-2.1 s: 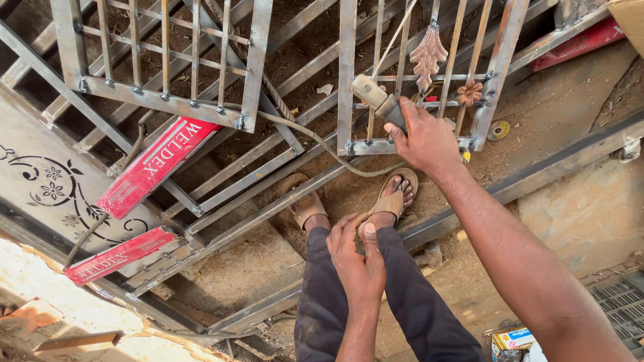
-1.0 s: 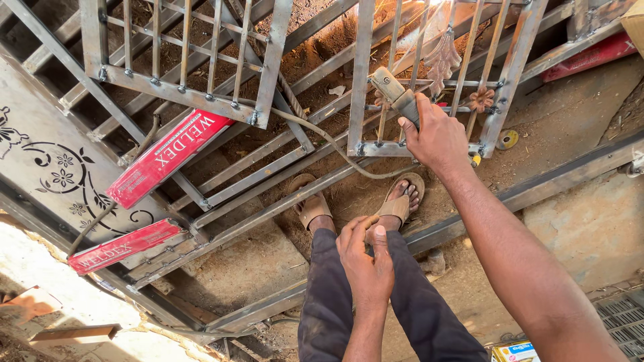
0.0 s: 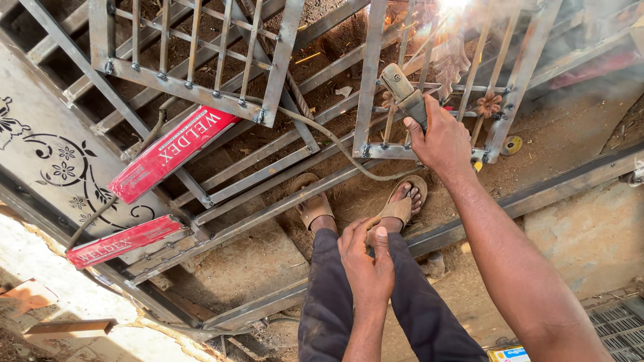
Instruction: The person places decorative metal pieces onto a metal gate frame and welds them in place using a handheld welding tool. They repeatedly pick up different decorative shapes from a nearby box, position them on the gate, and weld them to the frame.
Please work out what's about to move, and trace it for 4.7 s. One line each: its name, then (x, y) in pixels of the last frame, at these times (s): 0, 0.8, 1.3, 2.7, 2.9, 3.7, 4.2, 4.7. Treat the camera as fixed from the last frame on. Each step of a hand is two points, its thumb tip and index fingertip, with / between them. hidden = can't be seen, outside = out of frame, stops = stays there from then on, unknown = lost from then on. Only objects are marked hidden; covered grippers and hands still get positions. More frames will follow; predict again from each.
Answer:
welding electrode holder with rod: (410, 99) (424, 219) (412, 211) (494, 230) (479, 228) (503, 219) (521, 247) (524, 239)
left hand: (382, 227)/(377, 219) (379, 230)/(374, 223) (386, 238)/(381, 229) (398, 238)/(400, 227) (403, 239)/(404, 228) (371, 230)/(368, 219) (368, 225)/(366, 214) (438, 180)/(434, 172)
right hand: (407, 120)/(429, 95) (417, 238)/(436, 221) (407, 229)/(429, 210) (476, 237)/(502, 231) (463, 237)/(486, 229) (498, 222)/(498, 222) (505, 240)/(523, 249) (517, 235)/(524, 241)

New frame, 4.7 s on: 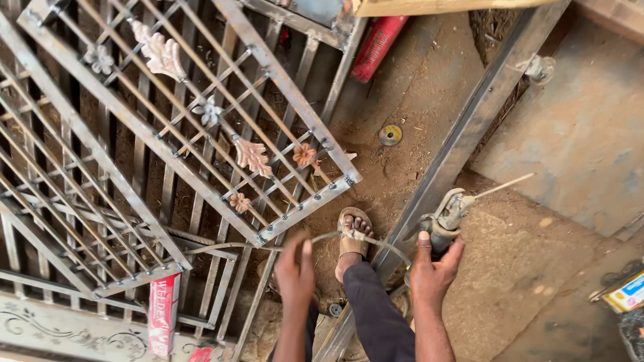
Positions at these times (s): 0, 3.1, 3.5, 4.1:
welding electrode holder with rod: (443, 226) (439, 205) (426, 211) (416, 242)
right hand: (423, 232)/(451, 223) (426, 208)/(441, 202) (413, 216)/(429, 205) (403, 250)/(421, 236)

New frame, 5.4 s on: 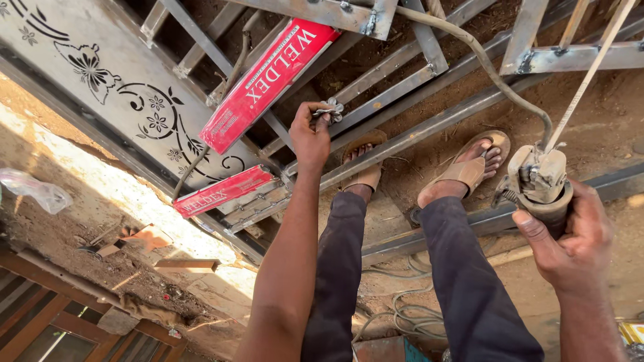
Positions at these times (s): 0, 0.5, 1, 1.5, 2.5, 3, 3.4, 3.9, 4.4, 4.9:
welding electrode holder with rod: (540, 191) (567, 192) outside outside outside outside outside (562, 3) (553, 4) (548, 7)
dark grey metal flower ornament: (326, 113) (321, 104) outside outside outside outside outside outside outside outside
silver metal flower ornament: (334, 109) (332, 106) (366, 97) stops
left hand: (326, 114)/(324, 108) (327, 100)/(316, 93) outside outside outside outside outside outside outside outside
right hand: (515, 212)/(548, 186) (525, 221)/(559, 176) (607, 119)/(640, 84) outside (581, 23)/outside (557, 20)/outside (559, 20)/outside (554, 23)/outside (546, 18)/outside (551, 13)/outside

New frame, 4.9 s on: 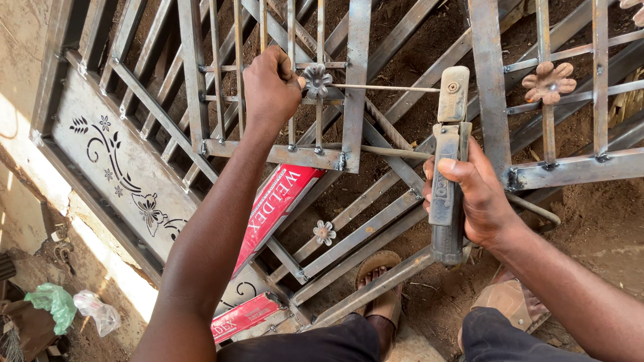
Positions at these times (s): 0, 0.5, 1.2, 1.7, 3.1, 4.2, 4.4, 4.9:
welding electrode holder with rod: (450, 156) (445, 156) (444, 156) (431, 154) (410, 137) (391, 127) (419, 130) (368, 158)
dark grey metal flower ornament: (317, 81) (317, 80) (315, 79) (308, 74) (214, 27) (182, 13) (180, 12) (171, 11)
left hand: (288, 76)/(284, 76) (290, 75)/(282, 76) (293, 75)/(282, 76) (280, 73)/(277, 66) (197, 35)/(178, 39) (166, 23)/(143, 32) (165, 21)/(137, 34) (153, 27)/(128, 34)
right hand: (444, 164)/(440, 143) (442, 163)/(434, 145) (435, 164)/(434, 148) (407, 190)/(435, 138) (382, 166)/(418, 112) (384, 176)/(403, 110) (388, 167)/(419, 111) (376, 199)/(383, 140)

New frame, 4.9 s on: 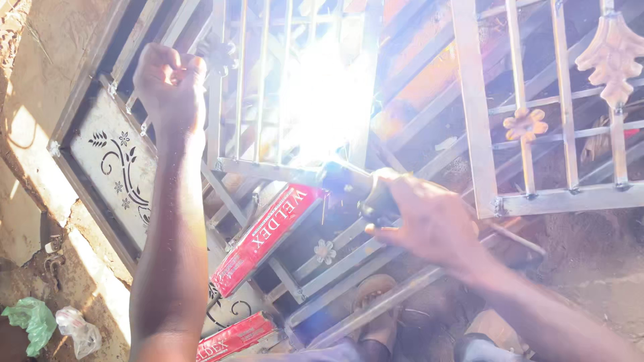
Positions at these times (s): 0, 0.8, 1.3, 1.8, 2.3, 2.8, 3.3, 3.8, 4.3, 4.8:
welding electrode holder with rod: (370, 193) (388, 179) (404, 177) (441, 192) (455, 190) (445, 192) (430, 197) (425, 199) (430, 195) (430, 195)
dark grey metal flower ornament: (217, 54) (217, 62) (225, 77) (282, 100) (327, 118) stops
left hand: (200, 65)/(180, 69) (202, 68)/(180, 77) (212, 81)/(193, 87) (298, 120)/(283, 117) (312, 120)/(298, 113) (311, 122)/(302, 109) stops
right hand: (375, 232)/(385, 178) (377, 215)/(396, 163) (382, 214)/(405, 174) (419, 216)/(438, 181) (433, 216)/(454, 170) (424, 216)/(438, 183) (415, 212)/(423, 188) (417, 204)/(416, 185) (426, 200)/(420, 180) (426, 199)/(419, 180)

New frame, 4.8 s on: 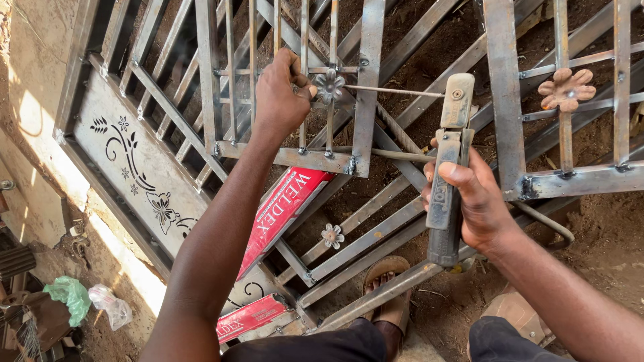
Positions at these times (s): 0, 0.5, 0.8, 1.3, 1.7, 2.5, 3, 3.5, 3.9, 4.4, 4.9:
welding electrode holder with rod: (450, 163) (451, 158) (388, 162) (443, 145) (413, 167) (413, 164) (410, 163) (415, 164) (444, 155) (446, 157) (437, 154)
dark grey metal flower ornament: (329, 86) (282, 59) (219, 24) (189, 23) (193, 28) (196, 39) (198, 40) (209, 41) (303, 76) (320, 78) (321, 77)
left hand: (313, 88)/(297, 74) (260, 67)/(246, 54) (198, 35)/(169, 18) (171, 36)/(141, 27) (174, 42)/(146, 33) (179, 53)/(151, 43) (179, 50)/(151, 40) (191, 54)/(165, 45) (281, 82)/(267, 71) (301, 78)/(286, 66) (303, 77)/(288, 70)
right hand: (445, 170)/(436, 145) (441, 165)/(439, 143) (391, 209)/(403, 154) (409, 172)/(437, 138) (387, 201)/(414, 155) (386, 195)/(410, 152) (386, 194)/(407, 152) (390, 195)/(414, 157) (412, 190)/(441, 151) (415, 189)/(440, 150) (411, 185)/(430, 150)

